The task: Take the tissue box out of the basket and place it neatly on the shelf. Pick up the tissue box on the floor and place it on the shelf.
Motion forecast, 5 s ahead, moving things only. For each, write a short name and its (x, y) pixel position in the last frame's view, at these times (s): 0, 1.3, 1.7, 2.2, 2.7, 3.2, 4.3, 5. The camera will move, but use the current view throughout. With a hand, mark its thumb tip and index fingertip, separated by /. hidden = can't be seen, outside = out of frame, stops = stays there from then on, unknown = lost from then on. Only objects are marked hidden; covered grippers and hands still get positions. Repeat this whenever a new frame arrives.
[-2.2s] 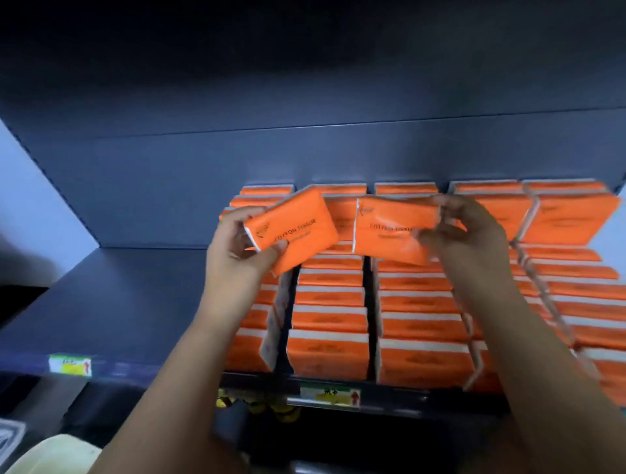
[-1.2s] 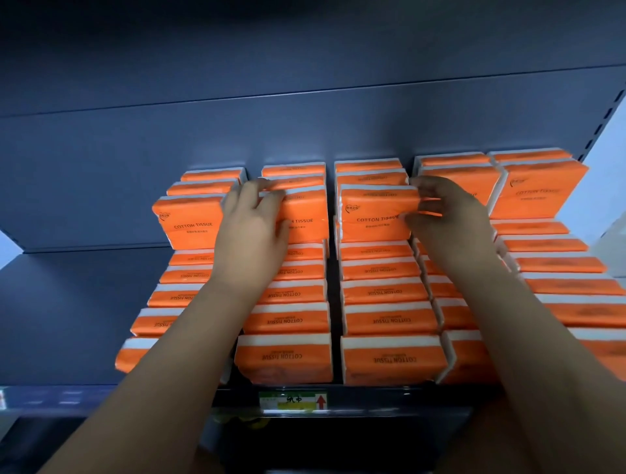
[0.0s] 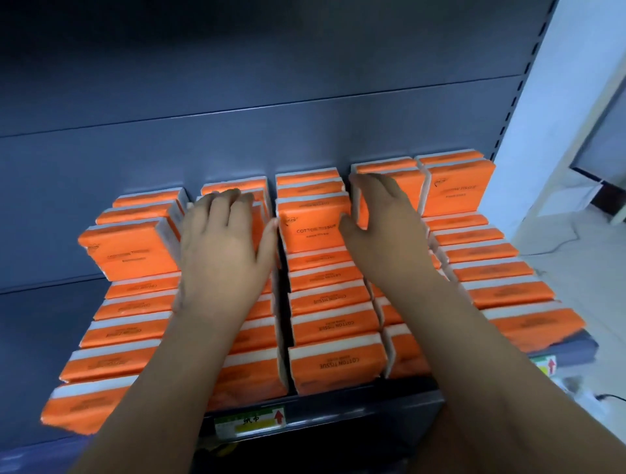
orange tissue pack: hidden outside outside outside outside outside (420, 199) (405, 209)
orange tissue pack: hidden outside outside outside outside outside (475, 202) (459, 205)
left hand: (268, 215)/(244, 198) outside outside outside outside outside (390, 204)/(420, 168) (387, 207)/(401, 183)
right hand: (350, 218)/(354, 181) outside outside outside outside outside (518, 218)/(502, 184) (479, 211)/(474, 176)

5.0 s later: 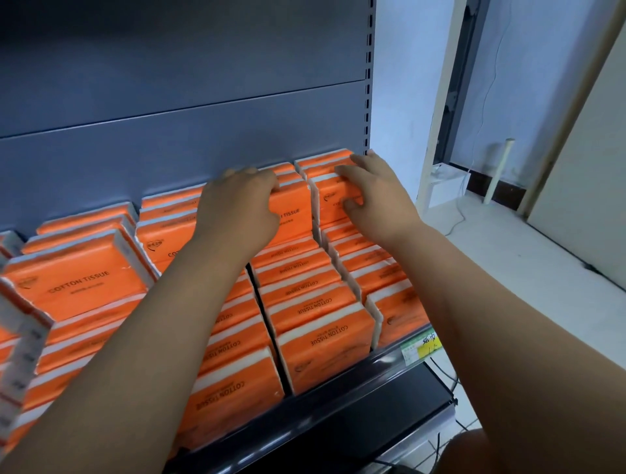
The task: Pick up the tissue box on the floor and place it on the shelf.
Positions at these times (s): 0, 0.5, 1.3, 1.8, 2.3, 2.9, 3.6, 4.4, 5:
orange tissue pack: (286, 211) (283, 212) (273, 201) stops
orange tissue pack: (335, 198) (329, 198) (344, 184) stops
orange tissue pack: outside outside outside outside outside outside outside outside (540, 312)
orange tissue pack: outside outside outside outside outside outside outside outside (621, 309)
left hand: (263, 211)/(273, 185) (253, 210)/(261, 190) (339, 205)/(309, 195) outside outside outside outside outside (488, 320)/(407, 213)
right hand: (351, 201)/(341, 170) (335, 206)/(339, 156) (363, 204)/(391, 175) outside outside outside outside outside outside

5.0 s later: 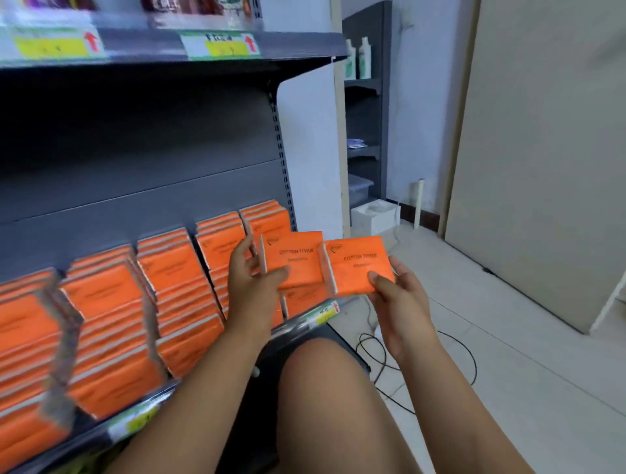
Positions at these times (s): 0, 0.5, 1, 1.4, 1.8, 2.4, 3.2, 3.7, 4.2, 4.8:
orange tissue pack: (292, 259) (208, 278) (219, 241) (224, 250) (227, 250) (226, 245) stops
orange tissue pack: (359, 265) (261, 266) (270, 231) stops
orange tissue pack: outside outside outside outside outside outside outside outside outside (538, 407)
orange tissue pack: outside outside outside outside outside outside outside outside outside (570, 433)
left hand: (290, 269)/(256, 232) (206, 284)/(187, 258) (206, 249)/(206, 227) (208, 259)/(204, 237) (209, 262)/(203, 240) (260, 246)/(241, 227) outside/(591, 463) outside outside (547, 413)/(535, 409)
right hand: (370, 280)/(387, 260) (276, 272)/(274, 233) (285, 234)/(286, 213) (286, 235)/(282, 215) (287, 238)/(284, 215) (280, 237)/(290, 214) outside outside outside (577, 419)/(576, 438)

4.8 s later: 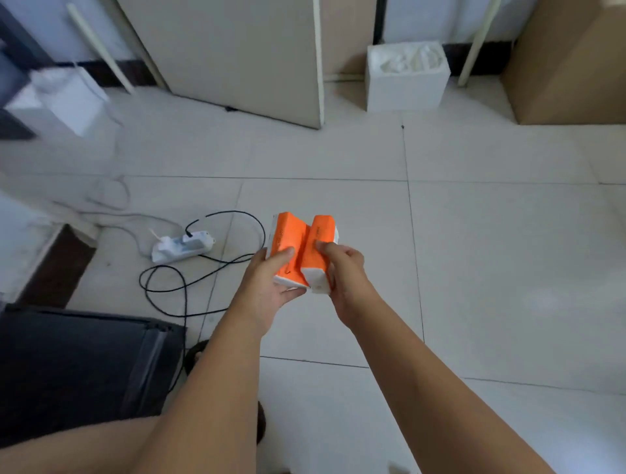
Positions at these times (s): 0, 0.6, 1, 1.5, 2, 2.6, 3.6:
orange tissue pack: (290, 249) outside hidden hidden hidden hidden hidden
orange tissue pack: (319, 252) outside hidden hidden hidden hidden hidden
left hand: (296, 252)/(292, 249) outside unknown
right hand: (315, 242)/(327, 245) (35, 194)/(25, 198) outside outside unknown

